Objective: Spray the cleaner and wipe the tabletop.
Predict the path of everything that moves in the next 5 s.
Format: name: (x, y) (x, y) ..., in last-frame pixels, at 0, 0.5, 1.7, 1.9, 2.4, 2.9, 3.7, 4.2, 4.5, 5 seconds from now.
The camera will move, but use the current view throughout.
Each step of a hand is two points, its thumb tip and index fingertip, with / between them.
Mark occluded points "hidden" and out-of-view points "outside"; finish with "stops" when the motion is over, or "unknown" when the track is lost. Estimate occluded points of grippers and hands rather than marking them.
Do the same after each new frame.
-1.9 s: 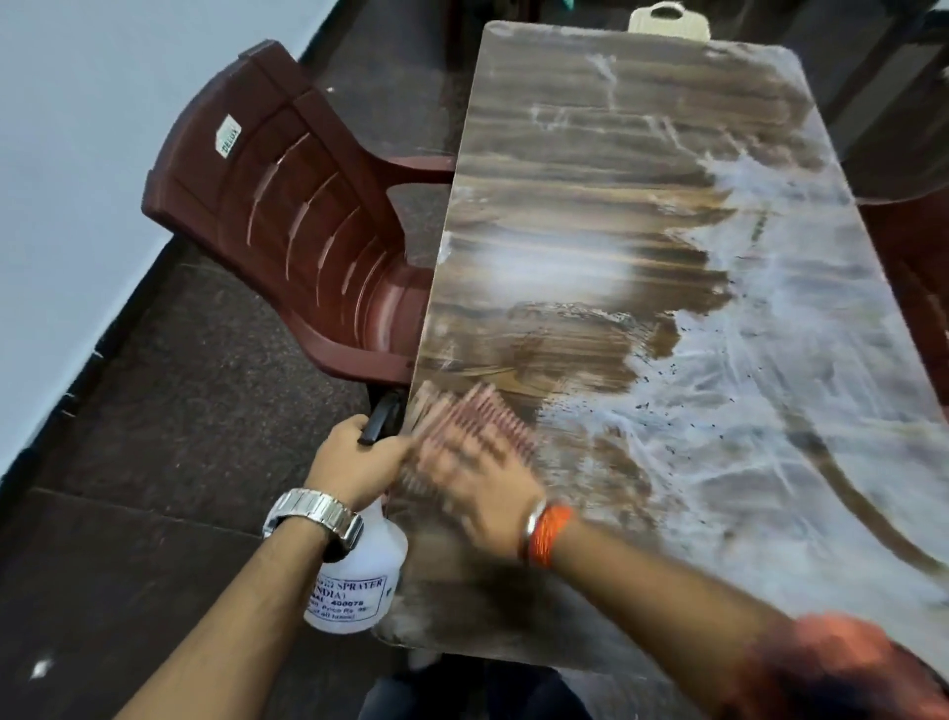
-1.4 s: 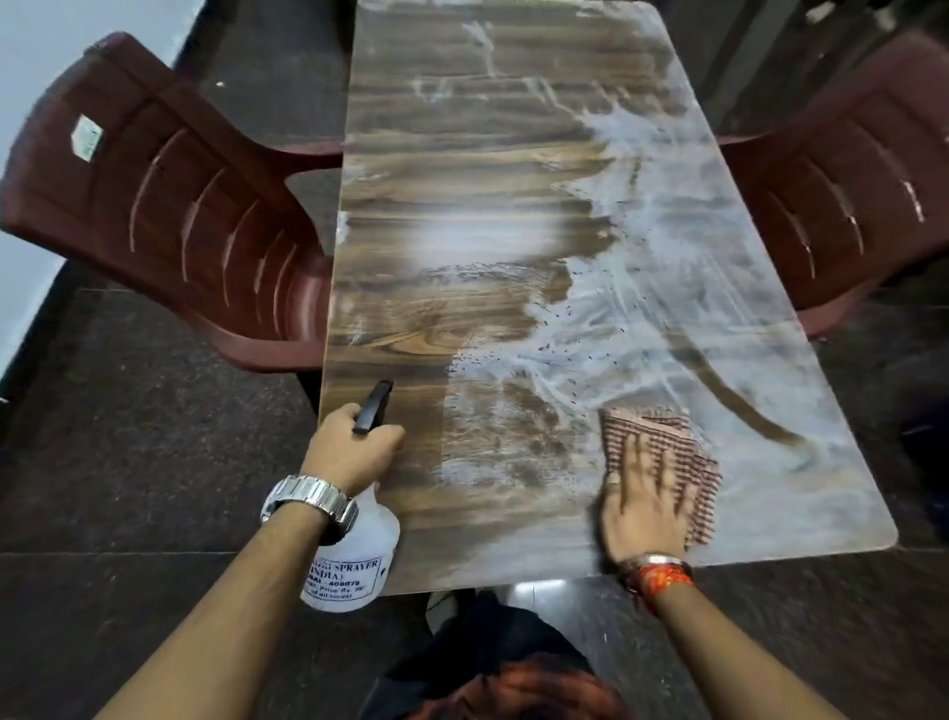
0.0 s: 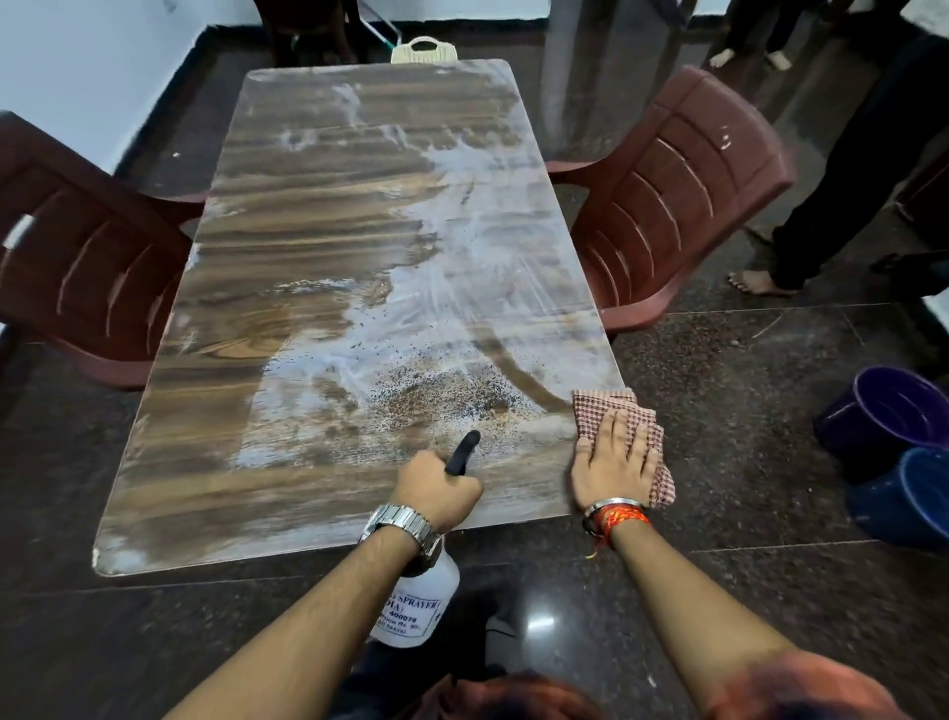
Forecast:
white spray bottle with black trigger: (421, 579) (303, 550) (170, 448) (187, 428) (245, 381) (254, 399) (295, 458) (373, 490) (472, 502) (573, 405)
red checkered cloth: (623, 438) (303, 491) (385, 333) (276, 367) (433, 291) (440, 252) (444, 368) (602, 418) (595, 447) (609, 425)
left hand: (465, 489)/(454, 484) (349, 434)/(334, 440) (200, 367)/(187, 376) (207, 345)/(205, 358) (257, 315)/(243, 320) (260, 322)/(249, 331) (327, 368)/(314, 380) (407, 396)/(388, 405) (497, 403)/(485, 416) (586, 319)/(578, 330)
right hand: (586, 441)/(610, 416) (319, 573)/(322, 515) (348, 349)/(362, 319) (251, 414)/(239, 387) (395, 314)/(405, 286) (417, 269)/(421, 246) (419, 405)/(419, 378) (571, 434)/(575, 402) (576, 491)/(566, 453) (589, 482)/(571, 452)

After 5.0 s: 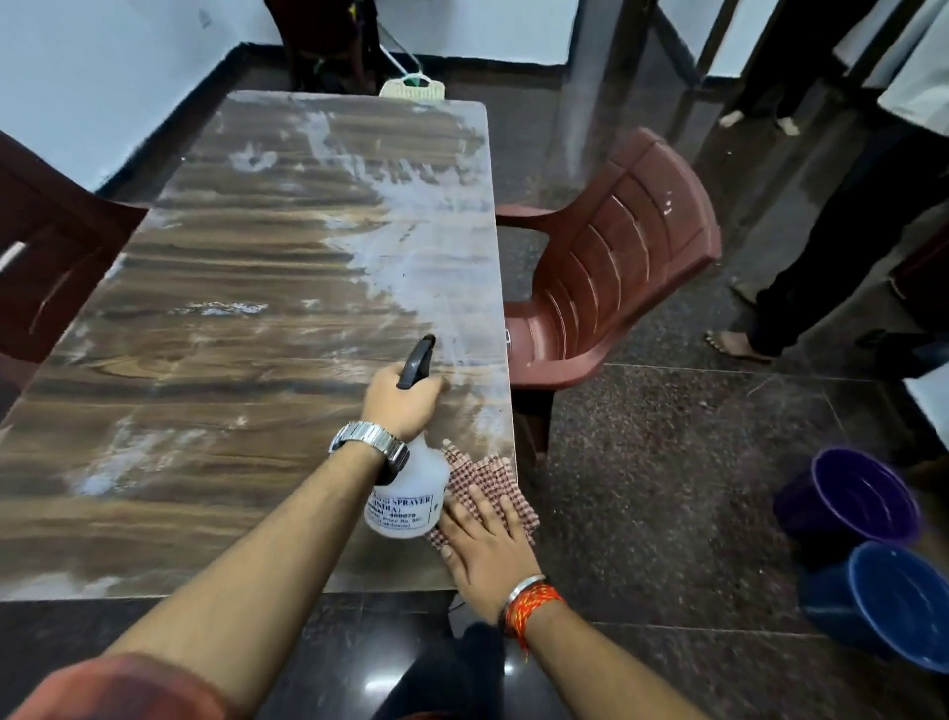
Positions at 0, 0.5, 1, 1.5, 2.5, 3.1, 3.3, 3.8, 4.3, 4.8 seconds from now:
white spray bottle with black trigger: (411, 475) (447, 393) (482, 366) (434, 324) (373, 265) (390, 245) (404, 241) (434, 235) (432, 239) (417, 240)
red checkered cloth: (482, 493) (492, 407) (486, 357) (440, 293) (346, 189) (399, 165) (435, 268) (450, 222) (464, 182) (416, 204)
left hand: (445, 382)/(427, 394) (456, 323)/(450, 324) (461, 293)/(456, 298) (408, 272)/(404, 279) (340, 222)/(339, 233) (366, 201)/(361, 217) (384, 193)/(375, 216) (414, 194)/(410, 200) (412, 197)/(407, 205) (392, 197)/(387, 210)
right hand: (445, 555)/(438, 517) (468, 465)/(451, 441) (500, 404)/(468, 396) (459, 317)/(429, 312) (344, 214)/(326, 208) (395, 186)/(379, 173) (461, 290)/(432, 288) (466, 249)/(441, 239) (467, 199)/(451, 189) (435, 224)/(410, 219)

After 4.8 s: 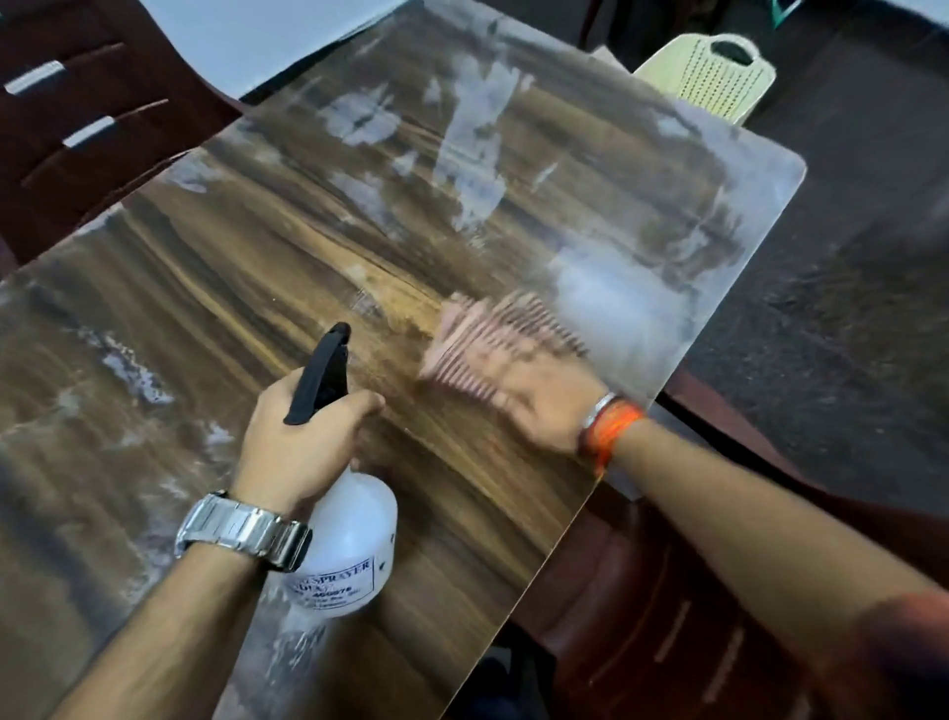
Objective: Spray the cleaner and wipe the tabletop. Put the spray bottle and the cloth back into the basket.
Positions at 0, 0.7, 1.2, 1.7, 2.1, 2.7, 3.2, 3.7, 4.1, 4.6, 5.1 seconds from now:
white spray bottle with black trigger: (341, 523) (175, 716) outside outside outside outside outside outside (886, 95) (756, 49) (686, 110)
red checkered cloth: (497, 344) (334, 366) outside (297, 640) outside outside outside outside (939, 39) (768, 41) (680, 99)
left hand: (377, 386)/(356, 405) (159, 562)/(132, 592) outside outside outside unknown
right hand: (502, 401)/(473, 363) (291, 440)/(286, 389) outside outside/(211, 719) outside outside outside outside outside outside (725, 60)/(695, 64)

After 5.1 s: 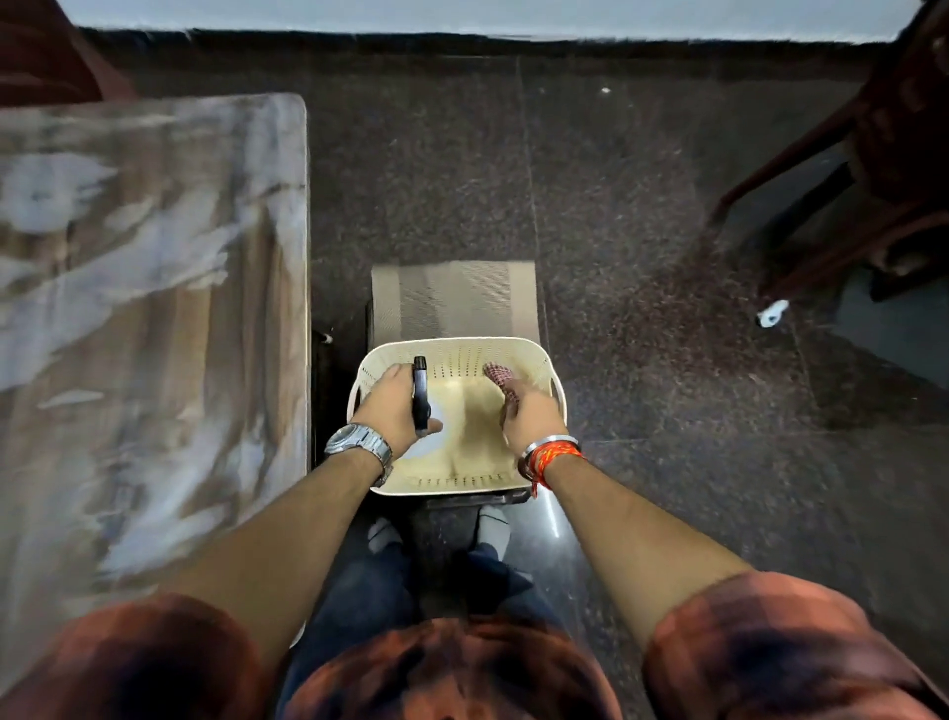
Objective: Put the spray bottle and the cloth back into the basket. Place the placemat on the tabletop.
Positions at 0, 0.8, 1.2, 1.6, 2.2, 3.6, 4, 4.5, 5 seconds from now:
red checkered cloth: (507, 393) (485, 428) stops
brown woven placemat: (452, 303) (452, 303) (456, 304) (458, 316) (355, 226) outside outside outside outside
left hand: (445, 428)/(420, 389) (417, 298)/(417, 277) (435, 305)/(425, 260) (417, 308)/(416, 260) (307, 247)/(337, 224) outside outside outside outside
right hand: (518, 412)/(502, 384) (458, 302)/(459, 305) (479, 286)/(479, 271) (487, 293)/(476, 251) (398, 211)/(373, 216) outside outside outside outside

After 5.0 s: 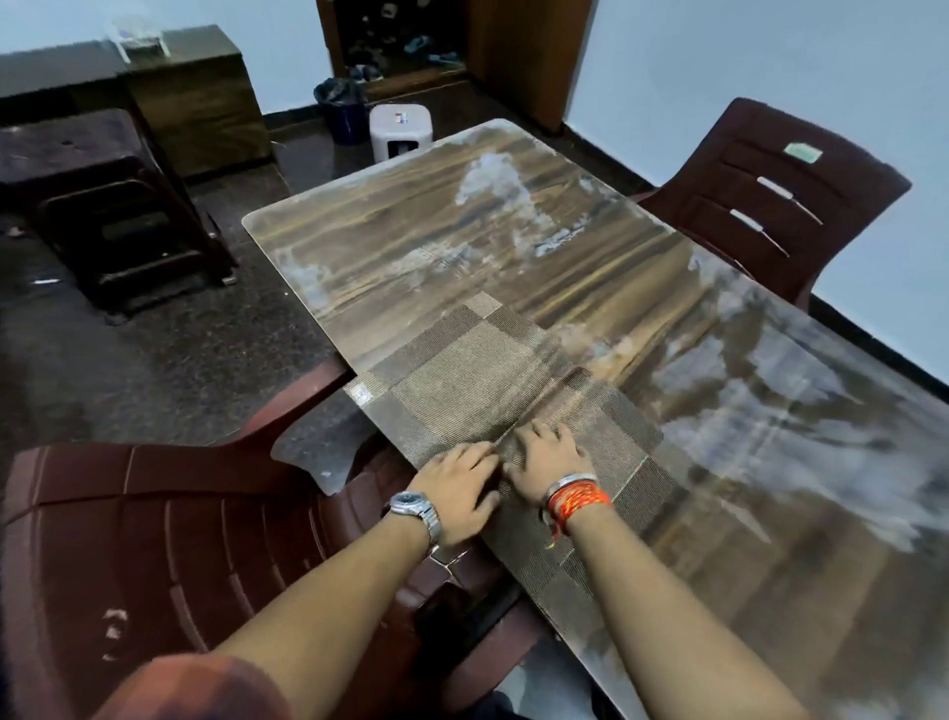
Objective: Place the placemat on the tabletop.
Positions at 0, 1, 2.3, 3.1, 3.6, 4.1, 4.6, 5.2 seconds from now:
left hand: (499, 495)/(500, 453) (502, 495)/(493, 419) outside outside outside outside outside outside
right hand: (504, 464)/(515, 428) (488, 456)/(504, 409) outside outside outside outside outside outside

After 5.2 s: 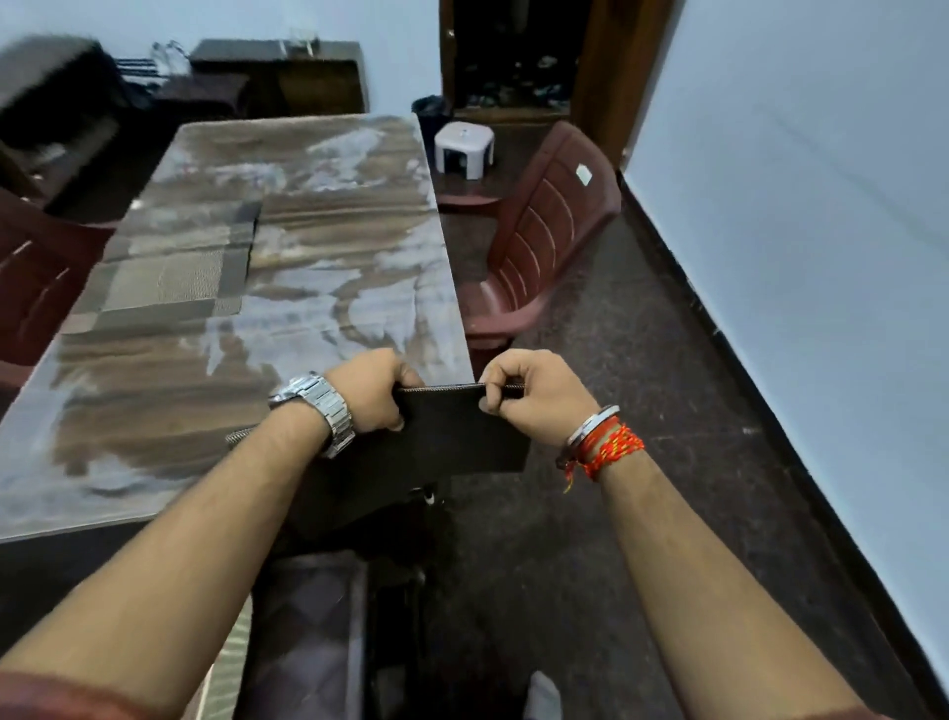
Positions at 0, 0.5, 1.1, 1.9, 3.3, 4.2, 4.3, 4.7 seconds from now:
brown woven placemat: (437, 430) (435, 282) (420, 261) (404, 211) (381, 254) (381, 250) (382, 250) (381, 237)
left hand: (395, 423)/(424, 411) (417, 262)/(434, 258) (430, 297)/(409, 283) (421, 236)/(400, 231) (428, 223)/(394, 219) (442, 220)/(394, 210) (444, 220)/(395, 210) (438, 211)/(392, 196)
right hand: (500, 406)/(494, 405) (491, 279)/(469, 263) (476, 262)/(482, 256) (457, 210)/(459, 201) (425, 229)/(419, 225) (426, 226)/(417, 197) (427, 225)/(418, 197) (431, 200)/(431, 175)

